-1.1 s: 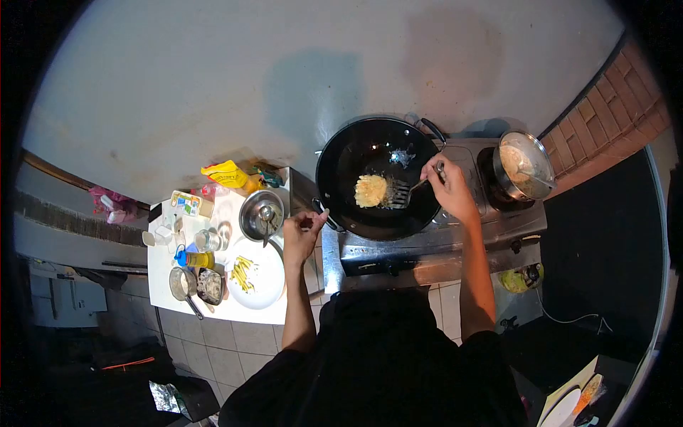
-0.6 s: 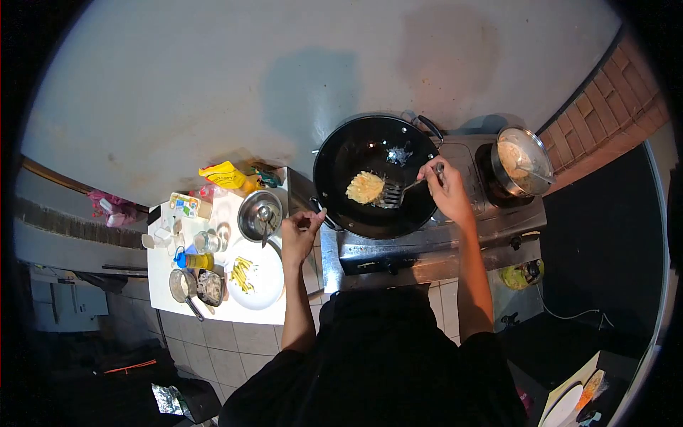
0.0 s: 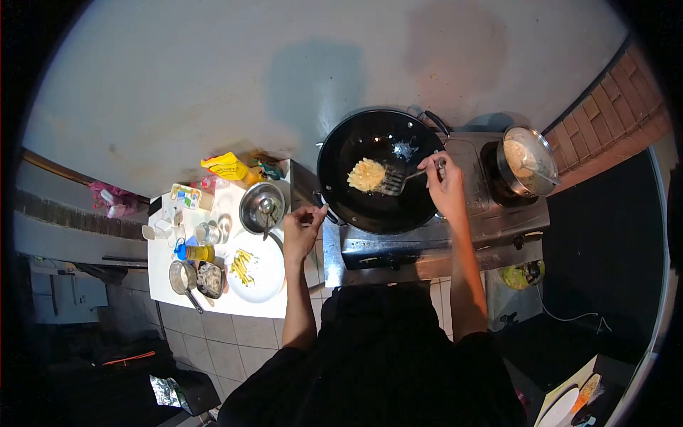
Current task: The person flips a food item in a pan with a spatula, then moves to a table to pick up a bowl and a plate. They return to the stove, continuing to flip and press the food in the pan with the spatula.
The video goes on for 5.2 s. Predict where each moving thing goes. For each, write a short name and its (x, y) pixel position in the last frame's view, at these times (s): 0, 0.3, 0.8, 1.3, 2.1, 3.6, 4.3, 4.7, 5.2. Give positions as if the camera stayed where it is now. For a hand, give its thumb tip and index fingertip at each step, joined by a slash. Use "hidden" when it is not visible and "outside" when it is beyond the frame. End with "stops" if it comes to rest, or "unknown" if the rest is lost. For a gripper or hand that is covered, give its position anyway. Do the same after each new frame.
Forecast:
slotted metal spatula: (406, 178) (407, 178) (406, 183) (403, 180) (417, 174) (401, 183) (416, 172) (422, 160) (424, 162)
golden fried patty: (366, 175) (368, 174) (369, 173) (369, 169) (382, 174) (381, 179) (389, 178) stops
right hand: (428, 159)/(426, 162) (430, 161)/(429, 164) (432, 167)/(431, 170) (424, 169)/(423, 171) (432, 151)/(435, 156) (420, 174)/(422, 174) (432, 162)/(433, 161) (436, 153)/(431, 151) (438, 143)/(436, 146)

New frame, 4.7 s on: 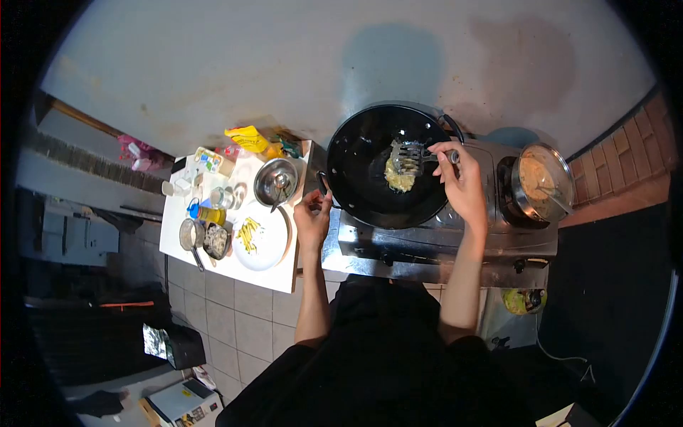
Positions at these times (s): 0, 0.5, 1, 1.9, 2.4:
slotted metal spatula: (423, 159) (426, 162) (425, 167) (411, 175) (420, 178)
left hand: (331, 192)/(322, 191) (331, 191)/(320, 191) (325, 183)/(320, 191) stops
right hand: (437, 155)/(433, 152) (443, 146)/(441, 148) (443, 148)/(441, 152) (435, 167)/(433, 167) (447, 173)/(444, 173)

